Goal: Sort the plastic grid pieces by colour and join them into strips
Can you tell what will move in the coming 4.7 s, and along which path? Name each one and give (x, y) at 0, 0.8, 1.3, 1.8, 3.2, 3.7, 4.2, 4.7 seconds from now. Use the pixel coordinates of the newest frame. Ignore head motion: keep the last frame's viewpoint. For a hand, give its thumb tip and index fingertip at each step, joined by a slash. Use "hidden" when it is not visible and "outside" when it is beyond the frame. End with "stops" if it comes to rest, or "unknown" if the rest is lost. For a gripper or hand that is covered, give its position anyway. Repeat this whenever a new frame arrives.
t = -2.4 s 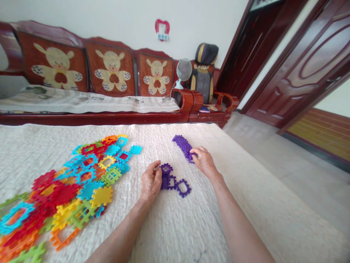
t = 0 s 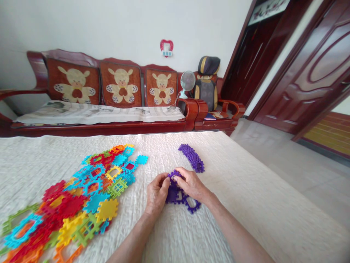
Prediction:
purple window grid piece: (175, 176) (172, 173) (189, 166) (201, 168) hidden hidden hidden hidden
solid purple square piece: (172, 194) (172, 194) (172, 194) (172, 194) (167, 176) (166, 177) (172, 172) (177, 173)
left hand: (169, 177)/(170, 176) (166, 175)/(166, 176) (166, 175)/(166, 173) (164, 177)/(165, 173) (164, 170)/(170, 181) (164, 169)/(172, 172) (168, 174)/(169, 181) (172, 179)/(173, 181)
right hand: (176, 177)/(173, 175) (171, 179)/(171, 165) (187, 173)/(191, 161) (197, 170)/(203, 163) (176, 185)/(172, 173) (174, 179)/(173, 178) (173, 180)/(176, 166) (177, 180)/(179, 164)

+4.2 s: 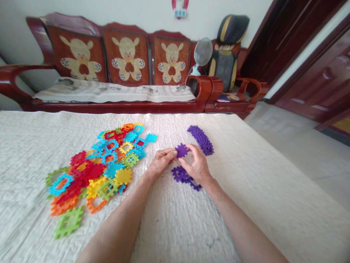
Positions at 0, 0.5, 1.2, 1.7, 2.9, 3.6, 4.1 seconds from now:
solid purple square piece: (182, 150) (186, 152) (210, 152) hidden hidden hidden hidden
purple lattice piece: (179, 173) (179, 173) (179, 173) (180, 173) (209, 164) (213, 153) hidden
left hand: (177, 152)/(178, 159) (181, 157)/(182, 159) (178, 153)/(179, 153) (171, 148)/(173, 148) (173, 149)/(174, 148) stops
right hand: (182, 158)/(186, 145) (185, 158)/(189, 144) (206, 154)/(212, 145) (183, 175)/(178, 162) (207, 168)/(209, 156) (207, 158)/(214, 145) (199, 177)/(197, 176)

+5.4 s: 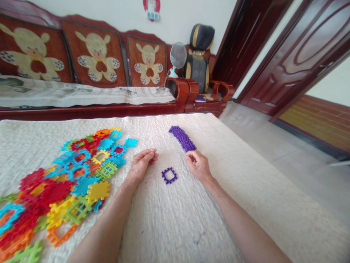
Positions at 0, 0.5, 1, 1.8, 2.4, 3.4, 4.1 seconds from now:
purple open frame piece: (170, 175) (170, 176) (176, 164) (177, 170) (194, 152) hidden hidden
left hand: (155, 152)/(156, 151) (155, 152)/(156, 151) (155, 152)/(156, 151) (155, 152)/(156, 151) (155, 152)/(156, 151) (147, 148)/(151, 148) (152, 149)/(154, 149)
right hand: (188, 157)/(186, 158) (173, 171)/(171, 170) (180, 163)/(181, 163) (177, 174)/(174, 164) (191, 156)/(194, 145) (170, 153)/(173, 157) (169, 147)/(172, 151)

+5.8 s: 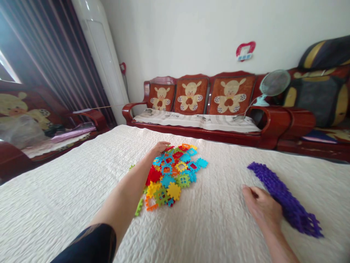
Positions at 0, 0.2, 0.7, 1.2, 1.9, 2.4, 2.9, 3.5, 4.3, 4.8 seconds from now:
light blue open frame piece: (167, 169) (167, 169) (167, 169) (167, 169) (168, 167) (171, 164) (217, 180) (218, 186) stops
light blue slotted piece: (169, 160) (169, 160) (169, 160) (169, 160) (170, 161) (175, 155) (221, 176) (226, 177) stops
light blue grid piece: hidden hidden hidden hidden (160, 156) (160, 156) (204, 170) (202, 173) stops
light blue square piece: hidden hidden (177, 140) (212, 162) (212, 162) (212, 162) hidden hidden hidden hidden
left hand: (170, 148)/(169, 145) (170, 148)/(170, 144) (176, 141)/(177, 139) (171, 155)/(170, 150) (154, 159)/(158, 155) (156, 156)/(157, 159) (205, 174)/(202, 167) (140, 177)/(144, 171) (140, 173)/(143, 165) (142, 173)/(143, 166)
right hand: (246, 187)/(247, 195) (234, 186)/(233, 184) (226, 183)/(227, 177) (212, 189)/(212, 177) (167, 167)/(167, 159) (172, 162)/(171, 157) (220, 182)/(219, 172) (152, 182)/(152, 174) (153, 172)/(152, 171) (155, 172)/(152, 169)

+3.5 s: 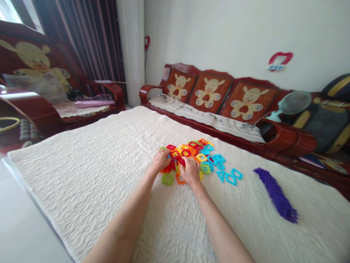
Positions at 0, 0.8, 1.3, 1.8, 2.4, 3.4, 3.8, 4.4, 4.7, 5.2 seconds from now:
solid yellow square piece: (198, 175) (198, 175) (198, 175) (198, 175) (198, 175) (197, 175) (213, 173) (211, 175) stops
light blue open frame piece: (168, 156) (168, 154) (168, 155) (167, 154) (175, 151) hidden hidden hidden hidden hidden
solid light blue square piece: (196, 166) (196, 166) (196, 166) (196, 166) (196, 166) (196, 166) (196, 166) (203, 168) (202, 159) hidden
left hand: (170, 158)/(172, 154) (170, 155)/(172, 150) (170, 155)/(171, 151) (170, 156)/(171, 151) (178, 154)/(179, 148) (190, 169)/(195, 166) (193, 168)/(198, 164) (197, 170)/(200, 167) (196, 161)/(198, 161) (204, 153)/(205, 153)
right hand: (182, 165)/(181, 159) (180, 157)/(177, 156) (181, 158)/(177, 154) (181, 158)/(177, 157) (207, 163)/(205, 160) (197, 183)/(199, 173) (212, 180)/(216, 173) stops

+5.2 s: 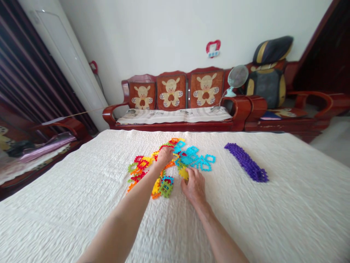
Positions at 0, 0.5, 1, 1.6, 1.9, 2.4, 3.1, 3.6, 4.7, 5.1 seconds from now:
solid yellow square piece: (184, 173) (183, 173) (181, 177) (181, 178) (181, 178) (181, 178) (181, 179) (175, 183) stops
light blue lattice piece: (168, 180) (168, 180) (168, 180) (168, 180) (168, 180) (168, 176) (176, 167) stops
left hand: (173, 153)/(175, 152) (167, 156)/(167, 157) (171, 156)/(170, 157) (172, 148)/(170, 148) (169, 171)/(169, 172) (165, 174)/(166, 177) (170, 156)/(173, 154) (174, 151)/(177, 147) (175, 150)/(177, 148) (185, 151)/(184, 150)
right hand: (186, 179)/(185, 169) (185, 179)/(185, 169) (183, 176)/(184, 170) (189, 172)/(190, 166) (190, 172)/(190, 167) (192, 172)/(191, 167) (190, 175)/(185, 175) (182, 179)/(176, 179) (186, 177)/(180, 176) (190, 172)/(186, 172)

